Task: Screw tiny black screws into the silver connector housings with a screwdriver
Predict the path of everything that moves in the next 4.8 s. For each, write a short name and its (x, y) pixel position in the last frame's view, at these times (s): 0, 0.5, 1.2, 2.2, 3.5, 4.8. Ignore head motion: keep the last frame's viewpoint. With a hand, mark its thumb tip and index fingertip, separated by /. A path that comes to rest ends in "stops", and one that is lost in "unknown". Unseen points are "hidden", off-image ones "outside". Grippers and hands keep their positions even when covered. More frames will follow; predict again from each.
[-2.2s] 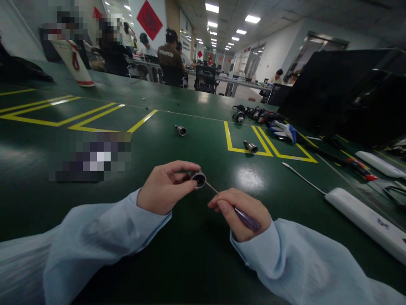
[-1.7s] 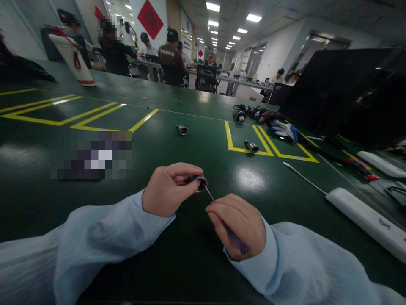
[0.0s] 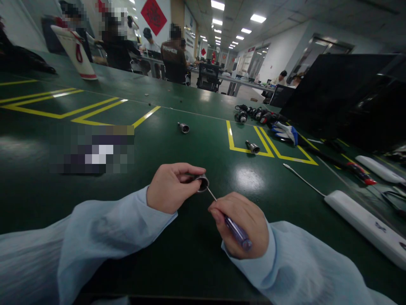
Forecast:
purple-handled screwdriver: (229, 222) (235, 212) (234, 217) (231, 225) (245, 190) (246, 202)
right hand: (216, 213)/(208, 215) (221, 207)/(213, 213) (220, 211)/(211, 212) (216, 214)/(210, 214) (230, 184)/(225, 191) (229, 196)/(223, 204)

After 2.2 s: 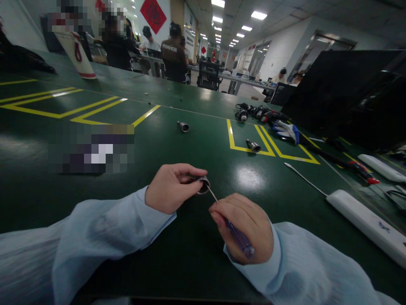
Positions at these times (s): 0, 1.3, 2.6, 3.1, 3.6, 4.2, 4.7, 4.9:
purple-handled screwdriver: (231, 226) (246, 190) (246, 202) (244, 205) (238, 212) (231, 182) (213, 194) (214, 193)
silver connector housing: (202, 185) (206, 185) (203, 184) (202, 185) (201, 187) (172, 158) (172, 181) (173, 184)
left hand: (207, 185)/(209, 174) (208, 190)/(211, 173) (207, 188)/(208, 173) (208, 187)/(208, 175) (205, 189)/(207, 177) (175, 160)/(178, 151) (178, 185)/(179, 171) (180, 189)/(180, 175)
right hand: (216, 215)/(209, 215) (231, 184)/(225, 191) (230, 197)/(223, 204) (227, 201)/(219, 207) (221, 208)/(214, 213) (230, 174)/(225, 185) (204, 188)/(202, 201) (202, 187)/(200, 200)

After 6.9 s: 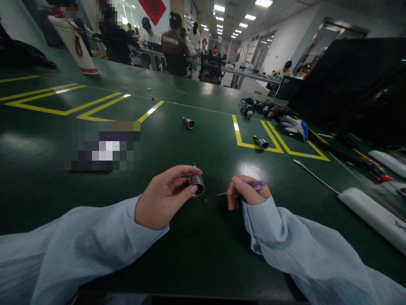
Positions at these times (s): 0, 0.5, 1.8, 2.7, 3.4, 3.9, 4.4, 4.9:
purple-handled screwdriver: (244, 189) (243, 185) (246, 188) (238, 216) (242, 220) (236, 223) (232, 230) (250, 172)
silver connector housing: (197, 184) (209, 192) hidden hidden hidden hidden hidden (192, 156)
left hand: (201, 189)/(201, 172) (207, 197)/(208, 176) (198, 182)/(197, 166) (203, 190)/(202, 173) (204, 186)/(201, 174) (202, 187)/(205, 178) (199, 189)/(202, 182) (187, 155)/(189, 147)
right hand: (231, 176)/(230, 194) (233, 171)/(231, 188) (241, 183)/(233, 191) (223, 213)/(215, 218) (224, 216)/(216, 220) (219, 221)/(212, 223) (216, 223)/(209, 225) (238, 165)/(235, 172)

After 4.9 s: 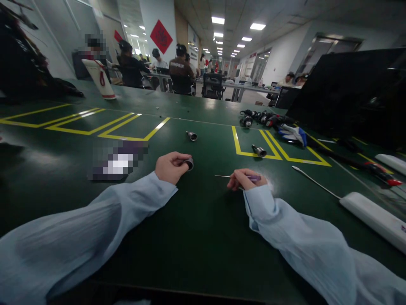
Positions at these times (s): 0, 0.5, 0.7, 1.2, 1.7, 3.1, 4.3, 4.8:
purple-handled screwdriver: (244, 178) (245, 164) (244, 162) (244, 165) (244, 167) (231, 177) stops
silver connector housing: (188, 164) (217, 144) (222, 139) (221, 137) (221, 123) stops
silver connector housing: (192, 136) (192, 136) (192, 136) (192, 136) (192, 136) (202, 172) stops
left hand: (190, 164)/(191, 158) (214, 148)/(219, 144) (219, 145)/(224, 140) (214, 148)/(219, 140) (195, 138)/(196, 131) (211, 176)/(206, 174) (213, 177)/(207, 177) (208, 175)/(207, 177)
right hand: (232, 171)/(230, 178) (234, 156)/(234, 163) (233, 156)/(234, 163) (235, 157)/(236, 165) (237, 157)/(238, 167) (231, 173)/(226, 179) stops

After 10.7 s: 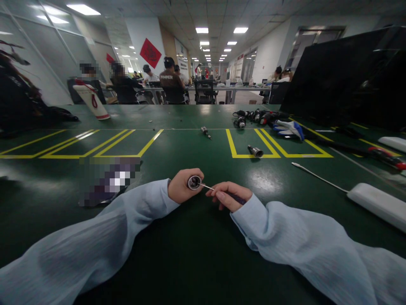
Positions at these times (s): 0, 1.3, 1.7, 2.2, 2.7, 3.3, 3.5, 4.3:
purple-handled screwdriver: (226, 195) (226, 196) (225, 196) (224, 195) (225, 186) (222, 167) (256, 140) (237, 173)
silver connector housing: (194, 182) (194, 183) (191, 182) (192, 183) (192, 178) (210, 169) (244, 142) (267, 145)
left hand: (205, 186)/(201, 185) (203, 186)/(200, 187) (204, 185)/(199, 184) (205, 187)/(199, 186) (206, 186)/(199, 181) (212, 184)/(216, 161) (210, 172)/(205, 148) (203, 144)/(200, 137)
right hand: (216, 193)/(211, 195) (215, 194)/(209, 197) (215, 195)/(210, 198) (215, 194)/(208, 197) (224, 185)/(217, 190) (211, 174)/(213, 168) (243, 141)/(249, 139) (233, 175)/(232, 172)

